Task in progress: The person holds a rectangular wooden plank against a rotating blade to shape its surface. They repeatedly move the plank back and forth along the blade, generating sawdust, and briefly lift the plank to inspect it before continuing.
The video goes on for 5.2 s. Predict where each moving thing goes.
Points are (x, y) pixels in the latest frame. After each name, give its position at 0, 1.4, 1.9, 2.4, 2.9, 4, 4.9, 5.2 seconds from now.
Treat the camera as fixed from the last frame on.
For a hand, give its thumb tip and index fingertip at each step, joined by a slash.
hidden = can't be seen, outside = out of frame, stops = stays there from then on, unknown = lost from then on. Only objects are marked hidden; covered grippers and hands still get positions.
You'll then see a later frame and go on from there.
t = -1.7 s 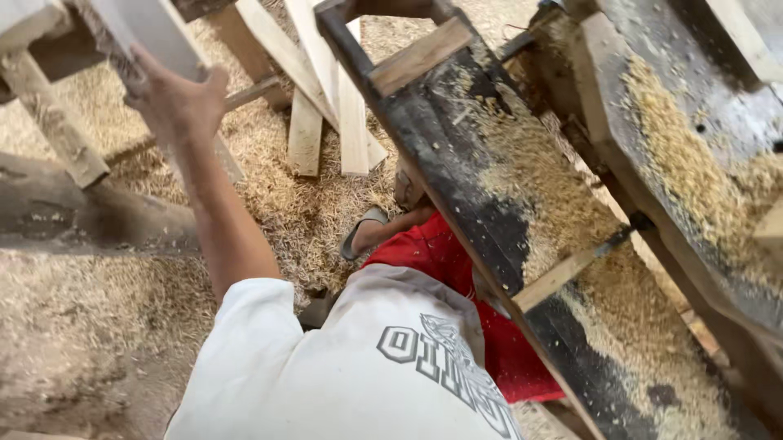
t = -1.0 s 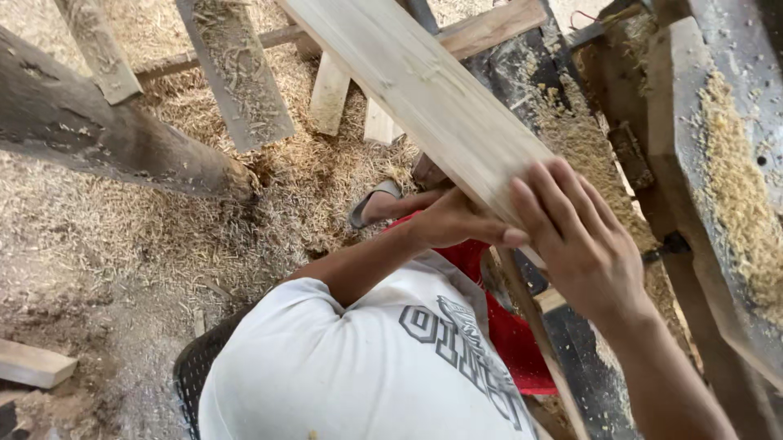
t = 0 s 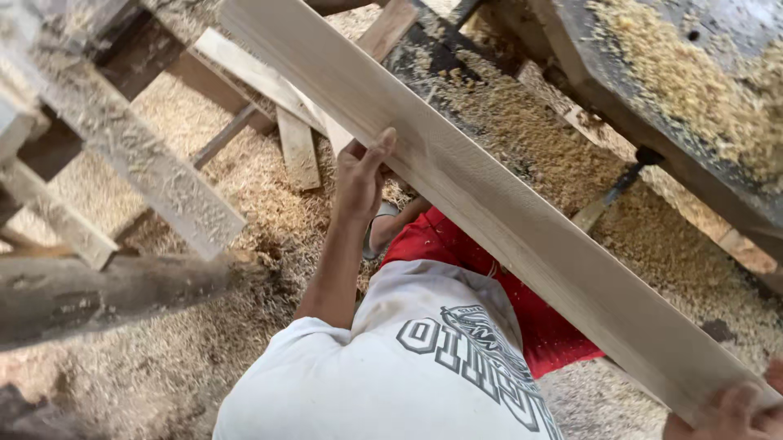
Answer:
long pale wooden plank: (459, 183) (481, 158) (489, 141) (495, 138) (502, 140) (481, 146) (507, 144) (501, 140)
left hand: (385, 142)/(391, 144) (509, 280)/(529, 205) (498, 236)/(502, 177) (514, 224)/(512, 169) (511, 227)/(510, 170) (500, 244)/(510, 178) (517, 234)/(517, 172) (524, 228)/(520, 172)
right hand: (739, 382)/(768, 356) (658, 309)/(656, 298) (633, 280)/(632, 278) (641, 275)/(646, 276) (647, 264)/(657, 265) (645, 272)/(652, 269) (658, 268)/(666, 268) (661, 265)/(669, 265)

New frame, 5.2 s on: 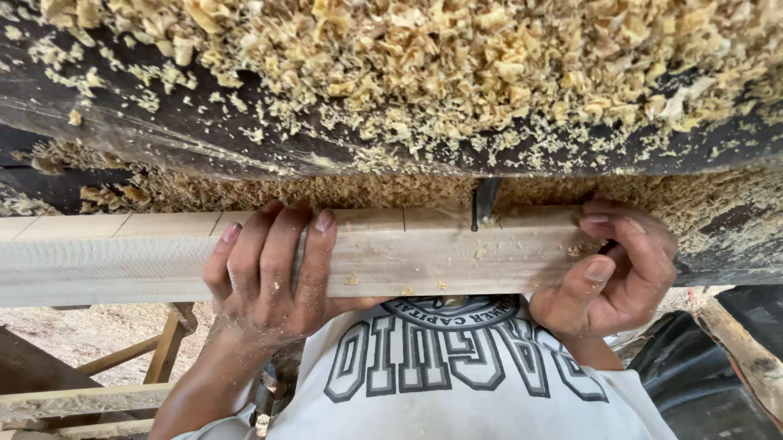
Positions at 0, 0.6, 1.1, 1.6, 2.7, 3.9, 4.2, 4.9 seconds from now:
long pale wooden plank: (245, 257) (239, 273) (253, 266) (250, 259) (253, 267) stops
left hand: (386, 302)/(323, 215) (382, 302)/(327, 211) (389, 306)/(339, 223) (405, 301)/(339, 217) (400, 308)/(353, 223) (410, 294)/(345, 212) (408, 302)/(359, 224) (417, 306)/(363, 223)
right hand: (602, 258)/(627, 216) (593, 263)/(617, 230) (604, 268)/(627, 238) (622, 257)/(644, 222) (612, 267)/(637, 238) (627, 247)/(656, 218) (619, 255)/(643, 226) (635, 263)/(659, 231)

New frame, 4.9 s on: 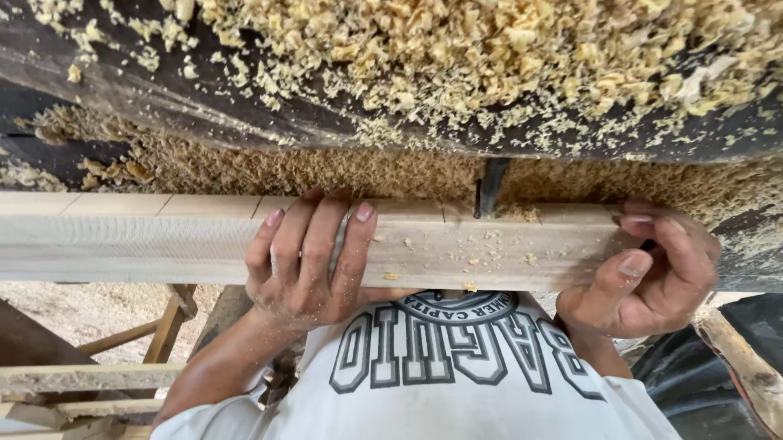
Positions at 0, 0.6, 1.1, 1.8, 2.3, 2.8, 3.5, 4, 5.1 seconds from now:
long pale wooden plank: (257, 241) (245, 236) (257, 247) (259, 241) (251, 239) (268, 250) (266, 246) (264, 237) (277, 249)
left hand: (416, 291)/(365, 204) (419, 276)/(356, 189) (418, 296)/(372, 213) (429, 287)/(375, 204) (424, 281)/(366, 195) (418, 298)/(383, 214) (429, 296)/(389, 209) (430, 285)/(385, 198) (435, 300)/(404, 215)
right hand: (639, 255)/(665, 224) (645, 239)/(680, 205) (637, 255)/(663, 226) (653, 247)/(687, 216) (663, 230)/(691, 199) (657, 252)/(687, 221) (663, 244)/(696, 217) (691, 231)/(723, 199) (667, 256)/(704, 232)

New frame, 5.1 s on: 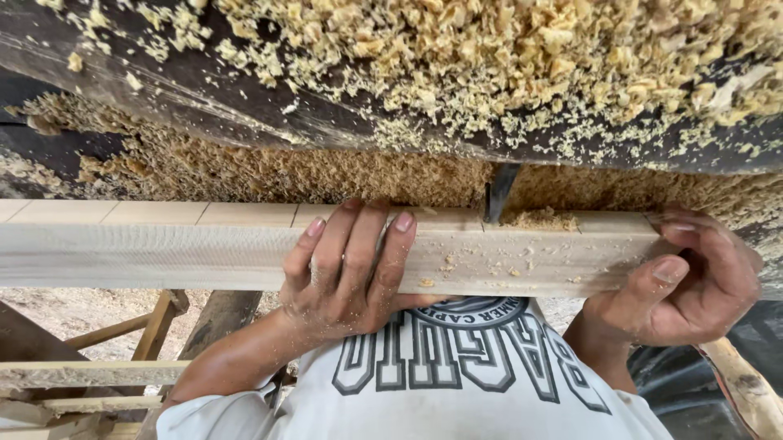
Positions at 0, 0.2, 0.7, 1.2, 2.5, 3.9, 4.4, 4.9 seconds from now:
long pale wooden plank: (279, 247) (278, 247) (281, 242) (270, 244) (240, 226) (222, 226) (270, 226) (219, 227)
left hand: (438, 300)/(408, 214) (443, 300)/(411, 214) (455, 294)/(410, 205) (441, 291)/(401, 193) (403, 279)/(353, 186) (373, 274)/(310, 178) (441, 281)/(397, 183) (381, 280)/(318, 176)
right hand: (669, 260)/(705, 237) (671, 260)/(707, 236) (699, 250)/(745, 219) (688, 223)/(715, 200) (621, 242)/(636, 224) (580, 235)/(605, 213) (631, 230)/(655, 212) (590, 222)/(616, 204)

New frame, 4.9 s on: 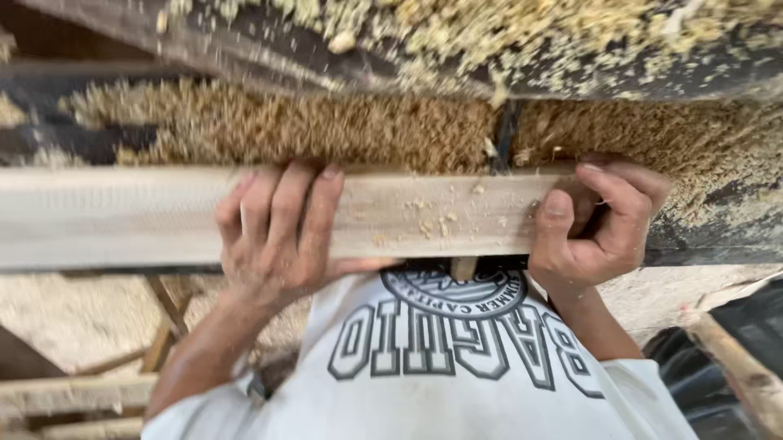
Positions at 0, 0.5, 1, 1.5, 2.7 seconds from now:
long pale wooden plank: (245, 218) (292, 203) (245, 204) (252, 201) (264, 226)
left hand: (395, 264)/(333, 167) (458, 253)/(404, 153) (408, 264)/(357, 156) (405, 251)/(340, 152) (408, 289)/(377, 193)
right hand: (583, 191)/(604, 175) (625, 184)/(648, 165) (581, 199)/(613, 173) (572, 202)/(594, 179) (609, 229)/(637, 206)

